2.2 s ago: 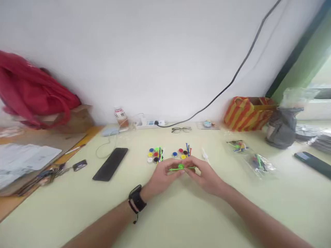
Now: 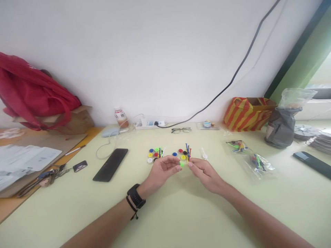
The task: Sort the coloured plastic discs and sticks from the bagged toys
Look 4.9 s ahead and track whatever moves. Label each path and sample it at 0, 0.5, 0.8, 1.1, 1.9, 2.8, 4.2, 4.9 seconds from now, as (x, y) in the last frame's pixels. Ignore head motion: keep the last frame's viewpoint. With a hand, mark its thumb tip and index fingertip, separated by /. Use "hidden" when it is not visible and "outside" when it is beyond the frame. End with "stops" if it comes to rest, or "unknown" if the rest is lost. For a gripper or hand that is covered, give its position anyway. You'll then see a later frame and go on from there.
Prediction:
green disc and stick spinner: (183, 164) (183, 165) (183, 165) (183, 165) (182, 165) (183, 166) (203, 153) (206, 156)
yellow plastic disc: (184, 158) (184, 158) (184, 158) (184, 158) (184, 158) (184, 158) (183, 158) (182, 168)
left hand: (182, 168)/(180, 162) (182, 170)/(181, 163) (182, 169)/(181, 162) (182, 169)/(181, 162) (182, 168)/(181, 163) (182, 170)/(183, 164) (187, 190)/(189, 165) (181, 177)/(189, 168)
right hand: (190, 163)/(199, 177) (186, 168)/(189, 174) (188, 167)/(187, 168) (190, 167)/(184, 155) (188, 171)/(182, 158) (187, 171)/(183, 167) (207, 156)/(209, 156) (191, 169)/(187, 168)

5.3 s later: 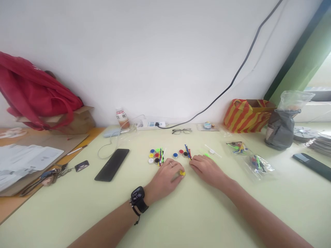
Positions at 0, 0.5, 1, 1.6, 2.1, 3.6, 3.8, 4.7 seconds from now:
yellow plastic disc: (183, 173) (182, 173) (179, 162) (179, 163) (179, 165) (182, 166) stops
yellow plastic stick: (190, 158) (197, 155) (195, 157) (181, 162) (180, 162) (184, 167) stops
left hand: (182, 176)/(185, 176) (183, 176)/(187, 172) (183, 167)/(182, 160) (180, 161)/(182, 161) (183, 167)/(181, 165) stops
right hand: (193, 164)/(192, 170) (201, 156)/(197, 157) (199, 158)/(196, 159) (189, 175)/(183, 180) (184, 177)/(180, 174) (190, 161)/(201, 180) (187, 166)/(191, 168) (190, 165)/(190, 173)

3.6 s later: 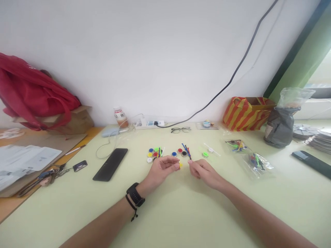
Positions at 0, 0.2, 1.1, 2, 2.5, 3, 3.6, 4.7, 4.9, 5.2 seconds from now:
left hand: (181, 166)/(180, 162) (182, 167)/(181, 163) (181, 166)/(180, 163) (180, 164)/(180, 162) (181, 165)/(181, 162) (179, 164)/(180, 164) (180, 164)/(180, 163) (182, 165)/(181, 164) (182, 167)/(179, 164) (184, 175)/(182, 170)
right hand: (189, 160)/(199, 179) (185, 166)/(189, 167) (188, 164)/(188, 172) (189, 164)/(184, 153) (190, 164)/(184, 152) (189, 169)/(185, 153) (184, 169)/(183, 163) (183, 169)/(183, 173) (183, 164)/(186, 173) (183, 165)/(187, 173)

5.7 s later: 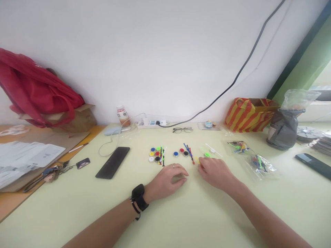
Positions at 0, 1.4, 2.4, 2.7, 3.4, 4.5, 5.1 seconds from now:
black plastic disc: (186, 154) (186, 154) (186, 154) (186, 154) (180, 173) (183, 169) (181, 164)
black plastic stick: (190, 154) (190, 153) (192, 154) (193, 153) (189, 172) (185, 170) (179, 162)
left hand: (185, 180)/(189, 178) (186, 182)/(190, 182) (185, 181)/(189, 181) (182, 175)/(185, 166) (184, 177)/(185, 170) (187, 176)/(186, 170) (184, 168)/(180, 164)
right hand: (202, 165)/(204, 171) (193, 164)/(192, 166) (199, 153)/(205, 164) (201, 152)/(206, 163) (192, 162)/(208, 169) (192, 163)/(191, 168) (185, 174)/(179, 162)

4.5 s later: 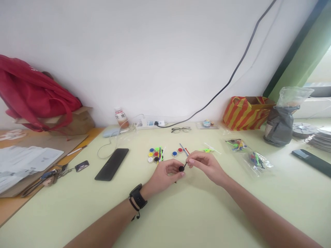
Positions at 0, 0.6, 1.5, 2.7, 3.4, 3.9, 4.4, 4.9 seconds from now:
black plastic stick: (183, 169) (177, 161) (177, 166) (184, 167) (184, 167) (183, 166) (182, 166) (184, 171)
left hand: (186, 175)/(184, 170) (182, 168)/(179, 163) (182, 168)/(180, 163) (184, 170)/(182, 166) (182, 168)/(180, 163) (182, 167)/(180, 162) (181, 166)/(179, 162) (184, 170)/(183, 166)
right hand: (190, 162)/(189, 167) (183, 173)/(177, 161) (187, 164)/(187, 165) (193, 158)/(189, 157) (186, 164)/(187, 162) (188, 165)/(183, 152) (187, 163)/(190, 167) (184, 168)/(183, 166)

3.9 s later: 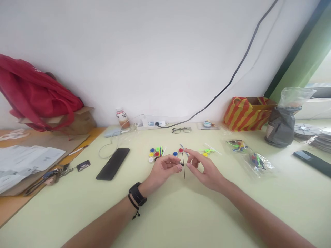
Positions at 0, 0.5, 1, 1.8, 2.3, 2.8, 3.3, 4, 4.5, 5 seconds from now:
black plastic disc: (183, 165) (181, 163) (184, 165) (203, 159) (202, 154) hidden hidden hidden hidden hidden
black plastic stick: (184, 166) (183, 166) (185, 171) (202, 156) (201, 152) (204, 153) stops
blue plastic disc: (175, 154) (175, 154) (175, 154) (180, 159) (184, 172) (181, 170) (178, 162) hidden hidden hidden
blue plastic stick: (184, 148) (184, 148) (184, 148) (184, 148) (184, 148) (182, 150) (189, 147) (192, 142) (195, 145) (192, 151)
left hand: (182, 167)/(181, 163) (182, 166)/(180, 162) (184, 170)/(183, 166) (185, 176)/(187, 163) (185, 177)/(189, 171) (184, 174)/(184, 171) (182, 167)/(180, 162) (188, 180)/(190, 183) (181, 169)/(187, 171) (183, 171)/(187, 170)
right hand: (189, 165)/(184, 152) (188, 163)/(190, 167) (184, 168)/(183, 167) (208, 160)/(203, 158) (207, 156)/(201, 154) (190, 166)/(188, 165) (201, 148)/(200, 149) (201, 147)/(198, 145) (201, 146)/(195, 146) (197, 153)/(197, 160)

